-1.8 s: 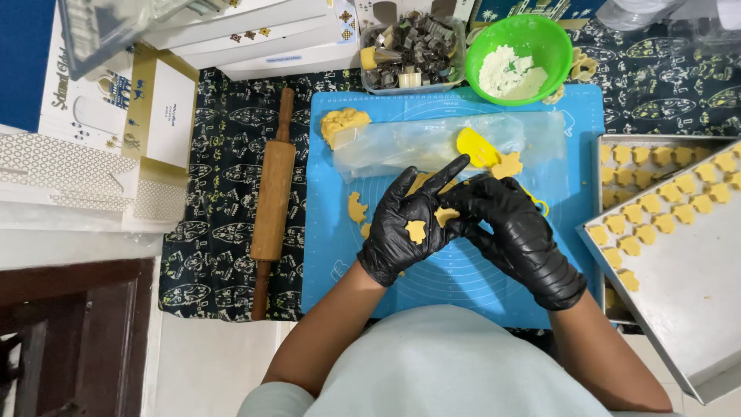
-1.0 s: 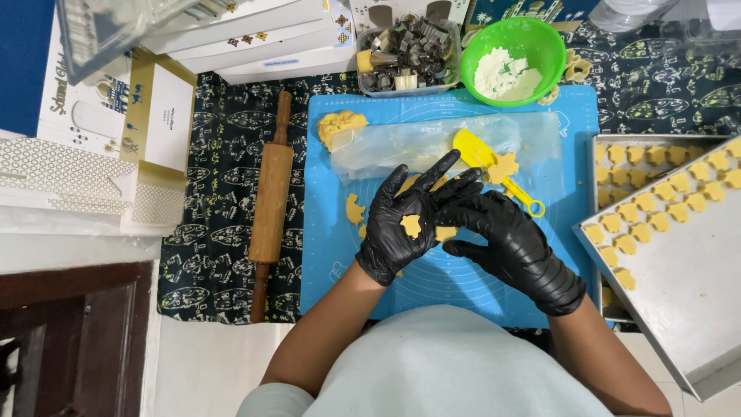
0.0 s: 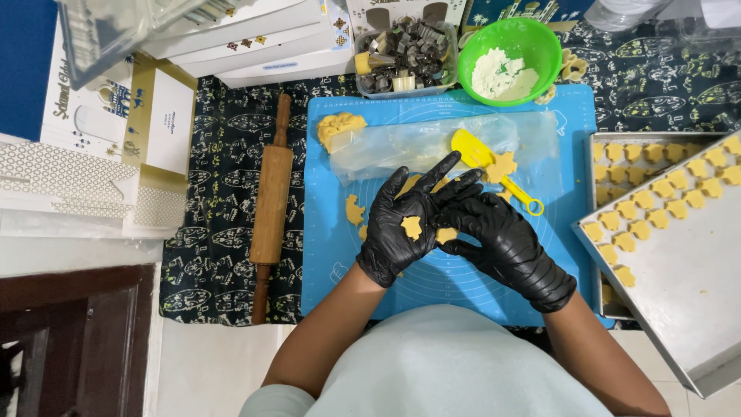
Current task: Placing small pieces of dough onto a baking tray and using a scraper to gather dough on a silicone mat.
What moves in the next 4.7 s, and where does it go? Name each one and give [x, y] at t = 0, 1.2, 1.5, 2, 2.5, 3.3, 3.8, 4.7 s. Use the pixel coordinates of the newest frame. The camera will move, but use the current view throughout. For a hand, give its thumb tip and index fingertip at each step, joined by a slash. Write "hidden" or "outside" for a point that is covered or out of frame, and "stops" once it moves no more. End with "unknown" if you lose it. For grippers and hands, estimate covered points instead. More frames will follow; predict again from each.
small cut-out dough piece: [446, 235] [646, 259] [646, 259] [641, 260] stops
small cut-out dough piece: [411, 227] [396, 232] [397, 232] [395, 232] [402, 231] [419, 230] [462, 208] [683, 255]
left hand: [406, 170]/[459, 154] [390, 179]/[435, 164] [393, 178]/[438, 162] [390, 178]/[434, 162] [396, 178]/[440, 160] [395, 170]/[434, 147] [388, 176]/[430, 161] [372, 186]/[411, 166]
right hand: [445, 241]/[438, 211] [669, 256]/[659, 243] [678, 260]/[675, 233] [660, 267]/[660, 233] [674, 212]/[698, 200] [422, 247]/[430, 212] [473, 212]/[466, 191] [678, 264]/[681, 242]

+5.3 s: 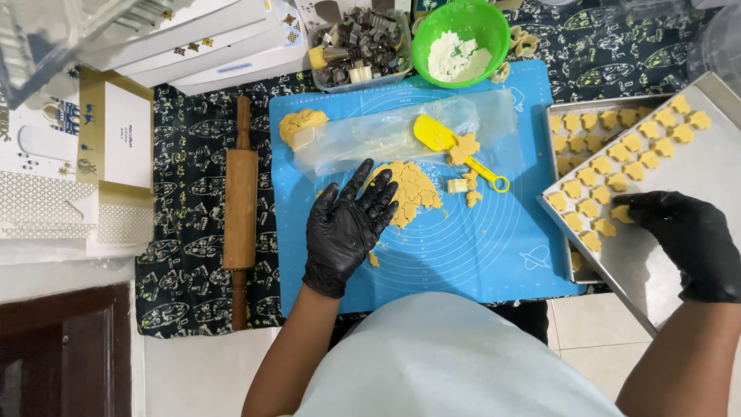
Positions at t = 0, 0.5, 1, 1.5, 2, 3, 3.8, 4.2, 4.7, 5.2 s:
left hand: [335, 186]/[370, 164] [342, 181]/[376, 160] [338, 181]/[372, 159] [335, 181]/[369, 160] [334, 180]/[367, 159] [332, 181]/[365, 159] [331, 183]/[363, 161] [317, 188]/[347, 165] [355, 201]/[355, 178] [357, 202]/[362, 176]
right hand: [627, 216]/[625, 200] [624, 225]/[631, 200] [627, 214]/[636, 182] [637, 225]/[636, 190] [622, 227]/[633, 187] [633, 237]/[631, 196] [619, 224]/[625, 189] [624, 218]/[632, 185] [473, 176]/[473, 152] [483, 177]/[479, 147]

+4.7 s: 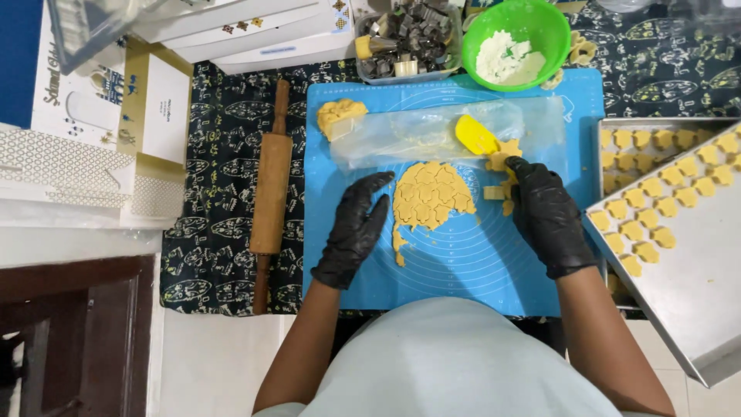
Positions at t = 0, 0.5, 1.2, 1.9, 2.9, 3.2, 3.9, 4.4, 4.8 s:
yellow plastic scraper: [486, 146] [491, 150] [492, 153] [511, 139] [484, 229] [475, 226] [460, 220] [458, 221] [453, 228]
left hand: [390, 199]/[392, 176] [391, 200]/[399, 174] [361, 186]/[375, 164] [352, 188]/[357, 167] [362, 197]/[368, 176] [366, 196]/[366, 174] [369, 197]/[377, 173] [375, 187]/[385, 174] [366, 190]/[380, 168]
right hand: [513, 185]/[516, 160] [522, 187]/[521, 155] [511, 184]/[518, 156] [545, 173]/[541, 136] [515, 241]/[505, 218] [502, 243]/[513, 243] [467, 238]/[468, 213] [459, 229]/[463, 211] [460, 237]/[466, 218]

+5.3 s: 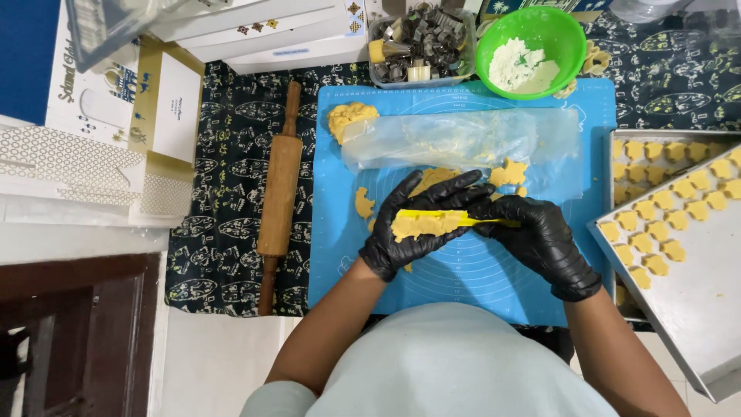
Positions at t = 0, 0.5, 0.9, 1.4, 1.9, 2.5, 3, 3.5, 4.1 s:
yellow plastic scraper: [457, 219] [455, 204] [489, 174] [536, 164] stops
small cut-out dough piece: hidden hidden [457, 206] [469, 203] [522, 234] [688, 240] [693, 237] stops
strip of cut dough: [424, 226] [432, 212] [424, 206] [430, 206] [419, 206] [399, 203] [399, 204] [403, 204] [418, 207]
left hand: [414, 170]/[473, 174] [428, 175]/[472, 172] [418, 177]/[462, 171] [414, 176]/[458, 165] [417, 174]/[462, 163] [397, 175]/[439, 160] [399, 177]/[439, 162] [401, 176]/[443, 162] [414, 178]/[457, 172]
right hand: [470, 230]/[475, 209] [493, 207]/[492, 203] [504, 186]/[513, 182] [476, 210]/[476, 182] [508, 249]/[515, 219] [688, 246]/[684, 229] [718, 223]/[714, 221] [702, 226]/[709, 210] [449, 216]/[435, 184]

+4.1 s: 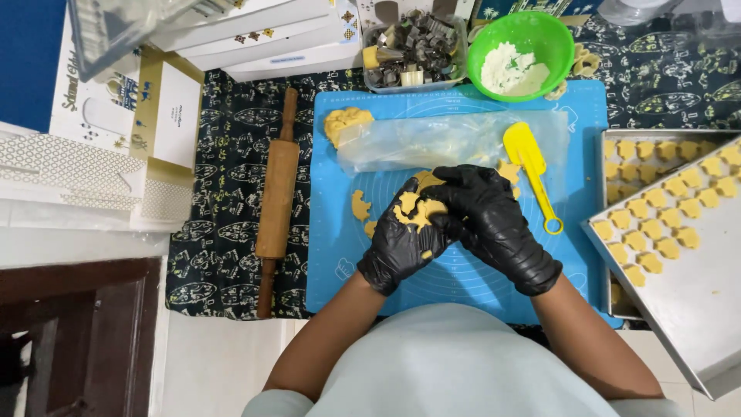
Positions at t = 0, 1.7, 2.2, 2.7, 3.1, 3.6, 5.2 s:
small cut-out dough piece: [434, 207] [716, 220] stops
small cut-out dough piece: hidden hidden hidden hidden [434, 206] [435, 191] [735, 205]
strip of cut dough: [415, 210] [417, 196] [419, 197] [424, 201] [421, 211] [433, 211] [428, 195]
left hand: [411, 182]/[453, 175] [387, 181]/[427, 169] [391, 182]/[432, 172] [402, 175]/[443, 167] [421, 201]/[453, 195] [422, 192]/[456, 182] [391, 186]/[422, 171]
right hand: [446, 219]/[431, 187] [706, 220]/[710, 210] unknown

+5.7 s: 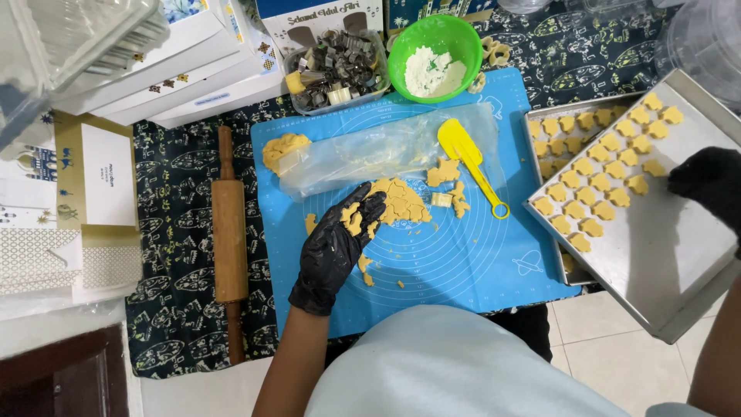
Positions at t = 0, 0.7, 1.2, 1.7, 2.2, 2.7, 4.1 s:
yellow plastic scraper: [469, 159] [469, 159] [466, 153] [462, 235] [471, 219] [463, 224] [416, 218]
strip of cut dough: [354, 219] [339, 247] stops
sheet of cut dough: [397, 200] [397, 200] [397, 200] [397, 200] [397, 200] [397, 200] [376, 206]
left hand: [339, 203]/[370, 189] [320, 210]/[347, 180] [378, 241]/[372, 205] [388, 264]/[397, 239] [327, 237]/[330, 214] [306, 237]/[305, 214] [304, 234]/[300, 212]

